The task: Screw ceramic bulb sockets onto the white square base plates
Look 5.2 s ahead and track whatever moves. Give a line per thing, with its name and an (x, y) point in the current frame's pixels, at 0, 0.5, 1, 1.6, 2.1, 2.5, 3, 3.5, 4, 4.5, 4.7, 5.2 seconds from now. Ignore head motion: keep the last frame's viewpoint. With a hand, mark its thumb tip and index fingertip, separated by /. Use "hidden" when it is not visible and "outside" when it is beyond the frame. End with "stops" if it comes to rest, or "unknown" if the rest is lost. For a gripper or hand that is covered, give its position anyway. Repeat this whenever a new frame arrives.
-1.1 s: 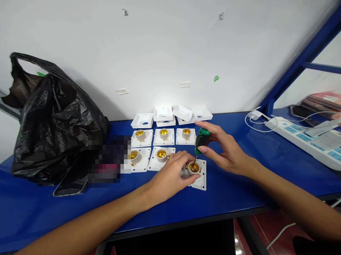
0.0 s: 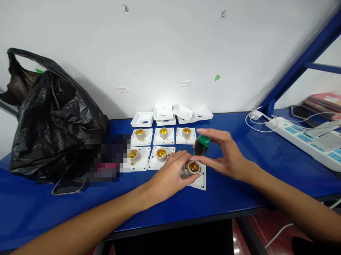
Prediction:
green and black screwdriver: (201, 147) (198, 144) (205, 143) (202, 147) (204, 141) (203, 142) (202, 143) (204, 145) (203, 145) (206, 144) (202, 140) (205, 145)
right hand: (196, 160)/(199, 131) (197, 156)/(194, 128) (196, 156)/(202, 127) (197, 158)/(195, 131) (198, 150)/(196, 124) (197, 152)/(195, 125) (198, 154)/(196, 127) (199, 154)/(199, 129) (198, 154)/(196, 129) (196, 151)/(193, 130) (198, 150)/(196, 122) (201, 154)/(201, 131)

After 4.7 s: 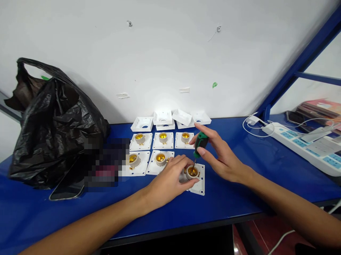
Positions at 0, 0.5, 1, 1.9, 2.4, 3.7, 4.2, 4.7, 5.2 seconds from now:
green and black screwdriver: (200, 145) (203, 150) (202, 147) (203, 150) (202, 149) (204, 152) (216, 148) (212, 151) (206, 156)
ceramic bulb socket with white square base plate: (194, 176) (194, 176) (194, 176) (194, 177) (194, 177) (194, 177) (194, 184) stops
left hand: (198, 180)/(194, 171) (197, 180)/(195, 170) (197, 181)/(195, 171) (196, 181)/(195, 171) (196, 181)/(196, 170) (194, 181)/(199, 171) (199, 192)/(192, 177) (199, 187)/(189, 179) (201, 189)/(191, 179)
right hand: (197, 155)/(195, 128) (199, 159)/(199, 136) (198, 156)/(199, 135) (198, 158)/(200, 137) (199, 156)/(200, 134) (199, 157)/(199, 140) (213, 151)/(223, 131) (207, 154)/(211, 136) (202, 160)/(202, 142)

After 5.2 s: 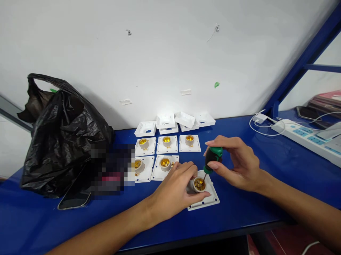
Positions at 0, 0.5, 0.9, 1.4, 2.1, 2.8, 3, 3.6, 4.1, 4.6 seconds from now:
green and black screwdriver: (212, 160) (212, 160) (213, 157) (210, 167) (209, 166) (204, 165) (210, 164) (210, 163) (208, 164) (209, 166)
right hand: (208, 164)/(207, 146) (207, 165)/(207, 147) (204, 162)/(208, 144) (203, 176)/(203, 154) (204, 174)/(202, 154) (209, 170)/(195, 154) (206, 177)/(202, 155) (205, 174)/(198, 152) (208, 173)/(195, 154) (208, 175)/(196, 157)

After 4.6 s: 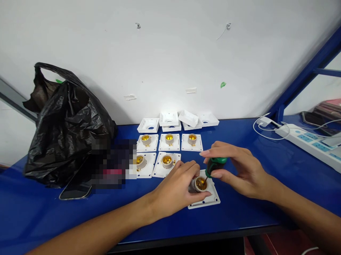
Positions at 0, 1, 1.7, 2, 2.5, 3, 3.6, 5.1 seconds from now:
green and black screwdriver: (214, 166) (213, 166) (214, 167) (214, 167) (214, 167) (214, 167) (215, 168) (215, 175)
left hand: (209, 194)/(200, 183) (209, 195)/(205, 177) (210, 194)/(203, 180) (210, 194)/(202, 181) (209, 194)/(201, 182) (209, 193)/(204, 180) (210, 194)/(204, 181) (210, 192)/(202, 183)
right hand: (212, 174)/(202, 155) (210, 175)/(200, 156) (209, 176)/(201, 156) (210, 175)/(201, 156) (210, 174)/(201, 156) (211, 174)/(202, 156) (211, 175)/(204, 159) (213, 182)/(204, 168)

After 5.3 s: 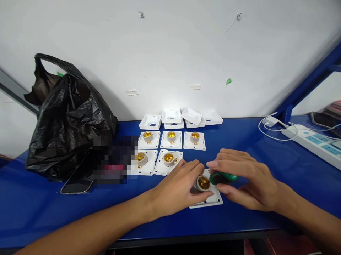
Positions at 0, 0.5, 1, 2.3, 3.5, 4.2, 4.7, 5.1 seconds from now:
green and black screwdriver: (221, 178) (219, 185) (221, 188) (222, 188) (224, 189) (224, 190) (225, 193) (225, 193)
left hand: (212, 192)/(202, 184) (213, 194)/(207, 182) (213, 192)/(208, 182) (213, 193)/(209, 180) (218, 194)/(211, 180) (215, 195)/(210, 182) (214, 194)/(210, 186) (214, 194)/(210, 186)
right hand: (219, 185)/(208, 169) (215, 192)/(202, 177) (218, 194)/(203, 180) (217, 193)/(202, 180) (217, 192)/(202, 180) (216, 193)/(202, 181) (215, 192)/(202, 184) (216, 193)/(204, 187)

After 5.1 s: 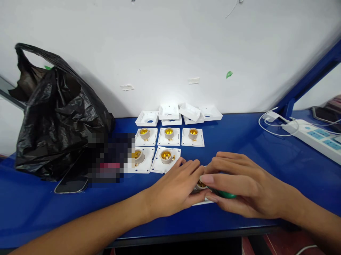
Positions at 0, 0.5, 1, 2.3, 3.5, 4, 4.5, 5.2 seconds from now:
green and black screwdriver: (223, 193) (224, 194) (224, 196) (225, 196) (225, 198) stops

